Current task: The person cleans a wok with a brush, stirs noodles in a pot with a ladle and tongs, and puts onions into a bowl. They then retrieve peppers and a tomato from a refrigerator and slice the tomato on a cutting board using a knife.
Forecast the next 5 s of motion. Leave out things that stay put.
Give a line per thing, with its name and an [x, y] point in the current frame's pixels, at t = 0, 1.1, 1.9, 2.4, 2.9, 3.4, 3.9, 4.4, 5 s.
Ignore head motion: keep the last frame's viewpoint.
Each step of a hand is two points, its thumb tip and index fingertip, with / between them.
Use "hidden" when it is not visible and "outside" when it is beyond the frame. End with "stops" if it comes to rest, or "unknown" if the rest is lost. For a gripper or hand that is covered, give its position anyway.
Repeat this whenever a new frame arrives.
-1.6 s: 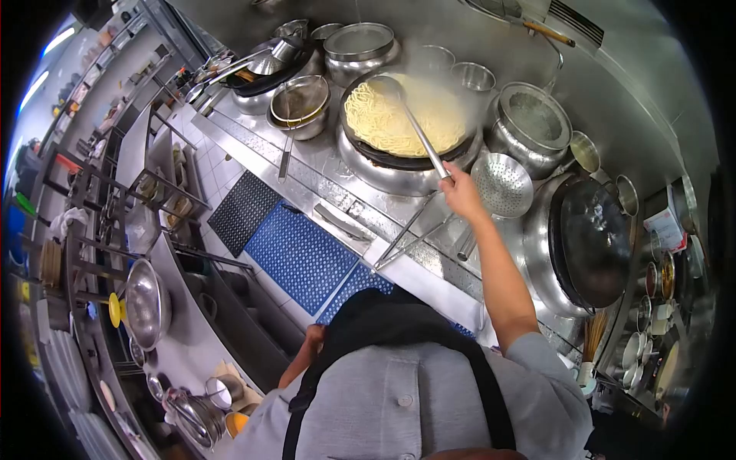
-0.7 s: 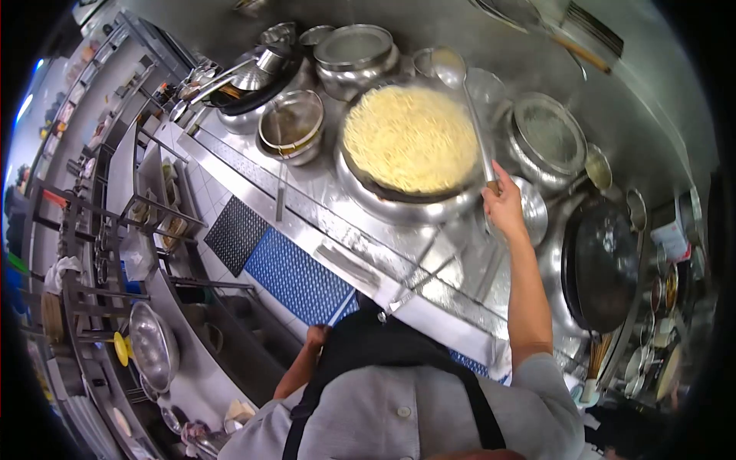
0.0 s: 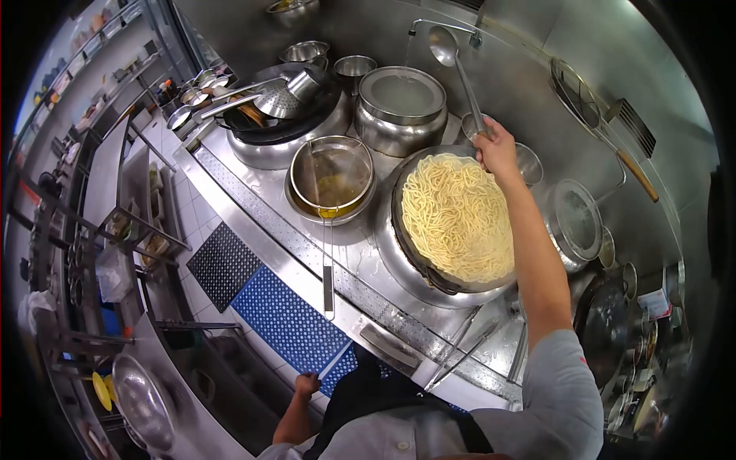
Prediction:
long steel ladle with wooden grip: [463, 78] [605, 255] [586, 349] [564, 418] [589, 450] [603, 419] stops
perforated steel skimmer: [554, 310] [554, 310] [554, 312] [539, 306] [538, 299] stops
bamboo wok brush: [585, 408] [585, 408] [585, 408] [585, 408] [585, 408] [585, 408] [589, 411] [675, 325] [606, 335]
left hand: [318, 374]/[319, 378] [392, 403]/[387, 406] [539, 358]/[540, 361] [523, 357]/[521, 358] [440, 406]/[435, 401] [501, 444]/[499, 438] [566, 431]/[566, 425] [599, 409]/[601, 405] [596, 400]/[592, 399]
right hand: [472, 138]/[481, 119] [590, 297]/[597, 286] [574, 384]/[576, 365] outside/[548, 449] outside [577, 449]/[585, 441] [584, 436]/[591, 427] [662, 360]/[670, 350] [614, 364]/[617, 352]

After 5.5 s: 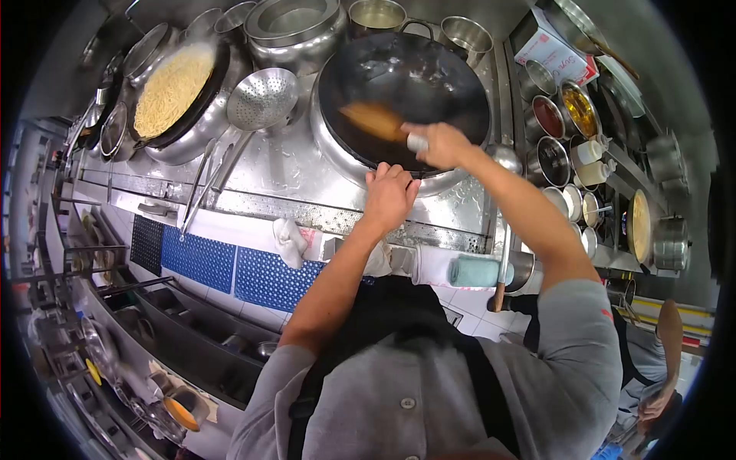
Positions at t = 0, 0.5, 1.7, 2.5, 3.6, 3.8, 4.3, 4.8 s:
bamboo wok brush: [384, 123] [417, 155] [469, 221] stops
wire mesh strainer with long handle: [114, 131] [114, 131] [114, 131] [114, 131] [113, 133] [107, 135] [109, 40] [100, 54]
left hand: [417, 183]/[411, 182] [416, 301]/[417, 297] [380, 299]/[378, 295] [278, 327]/[282, 321] [169, 297]/[178, 303] [159, 295]/[165, 302] [143, 273]/[147, 274] [127, 262]/[130, 262]
right hand: [436, 143]/[424, 119] [471, 167]/[451, 135] [488, 249]/[486, 234] [197, 338]/[191, 334] [114, 179]/[116, 182] [104, 183]/[106, 183] [103, 106]/[106, 99] [92, 121]/[94, 123]

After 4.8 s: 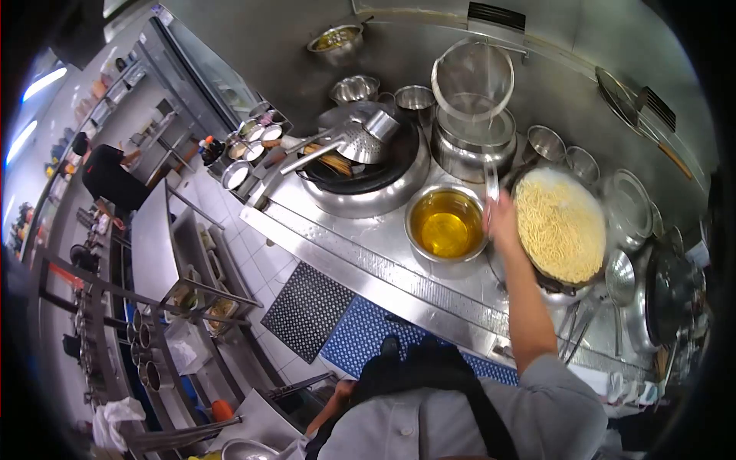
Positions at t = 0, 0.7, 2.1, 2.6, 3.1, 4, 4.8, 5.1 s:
wire mesh strainer with long handle: [473, 82] [454, 216] stops
steel wok spatula with wooden grip: hidden hidden hidden hidden hidden [277, 138] [294, 130] [302, 126]
left hand: [356, 379]/[356, 378] [376, 339]/[371, 347] [408, 355]/[427, 341] [375, 326]/[397, 316] [454, 371]/[469, 357] [301, 221]/[309, 219] [271, 142]/[273, 137] [277, 140]/[276, 139]
right hand: [491, 198]/[487, 201] [502, 374]/[491, 377] [475, 410]/[475, 405] [469, 417]/[472, 420] [481, 425]/[484, 422] [375, 313]/[379, 310] [274, 168]/[273, 157] [283, 164]/[281, 157]

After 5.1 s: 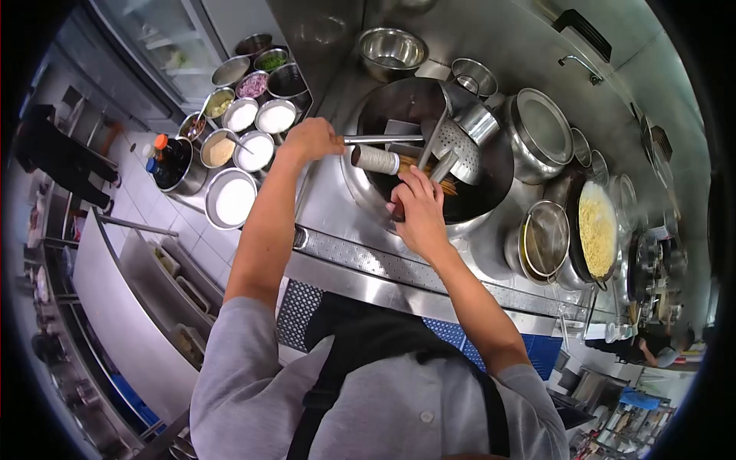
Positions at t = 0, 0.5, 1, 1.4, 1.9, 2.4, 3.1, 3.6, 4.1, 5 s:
long steel ladle with wooden grip: [391, 139] [414, 123] [398, 127] [403, 122] [425, 130] [417, 111] [514, 50] outside outside outside
steel wok spatula with wooden grip: [431, 144] [454, 151] [448, 143] [458, 145] [468, 181] [463, 163] stops
perforated steel skimmer with tube handle: [455, 153] [467, 158] [463, 145] [455, 130] [469, 142] [456, 140] [434, 133] stops
left hand: [342, 149]/[330, 142] [382, 127]/[368, 115] [360, 130]/[349, 136] [366, 132]/[354, 133] [367, 168]/[352, 152] [376, 212]/[372, 201] [385, 5]/[388, 8] outside outside outside
right hand: [400, 211]/[397, 201] [436, 219]/[431, 213] [431, 208]/[427, 209] [446, 197]/[436, 188] [465, 256]/[471, 234] [458, 234]/[460, 214] [506, 103]/[504, 101] outside outside outside

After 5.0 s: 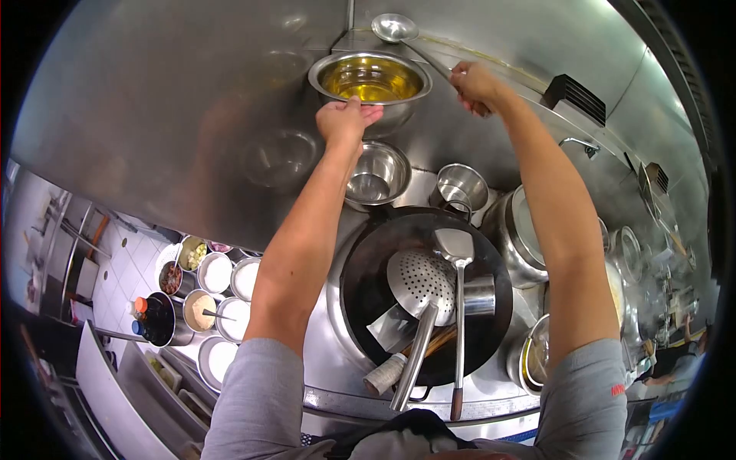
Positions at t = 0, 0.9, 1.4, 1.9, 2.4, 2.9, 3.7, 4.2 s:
long steel ladle with wooden grip: [428, 58] [463, 45] [573, 208] [545, 338] [520, 382] [436, 386] [519, 431] [444, 411]
left hand: [355, 97]/[358, 104] [348, 108]/[358, 112] [349, 119]/[353, 119] [364, 166]/[367, 163] [344, 390]/[346, 376] [373, 417]/[368, 402] [418, 445]/[415, 436] [421, 401]/[416, 400]
right hand: [450, 68]/[452, 76] [486, 81]/[486, 76] [538, 290]/[550, 254] [486, 398]/[486, 401] [478, 425]/[494, 394] [441, 419]/[454, 394] [481, 438]/[490, 417] outside

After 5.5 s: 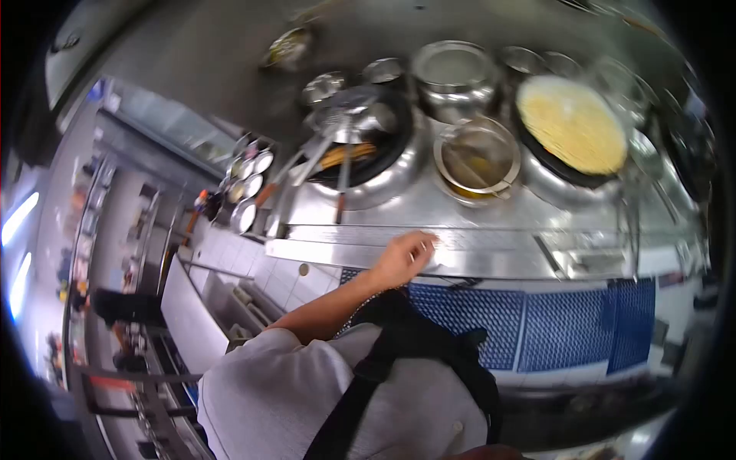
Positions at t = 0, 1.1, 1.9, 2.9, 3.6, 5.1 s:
left hand: [424, 249]/[428, 241] [662, 337]/[665, 336] [690, 340]/[690, 336] unknown
right hand: [478, 371]/[478, 367] [583, 384]/[582, 383] [670, 364]/[667, 364] [663, 369]/[657, 371] unknown

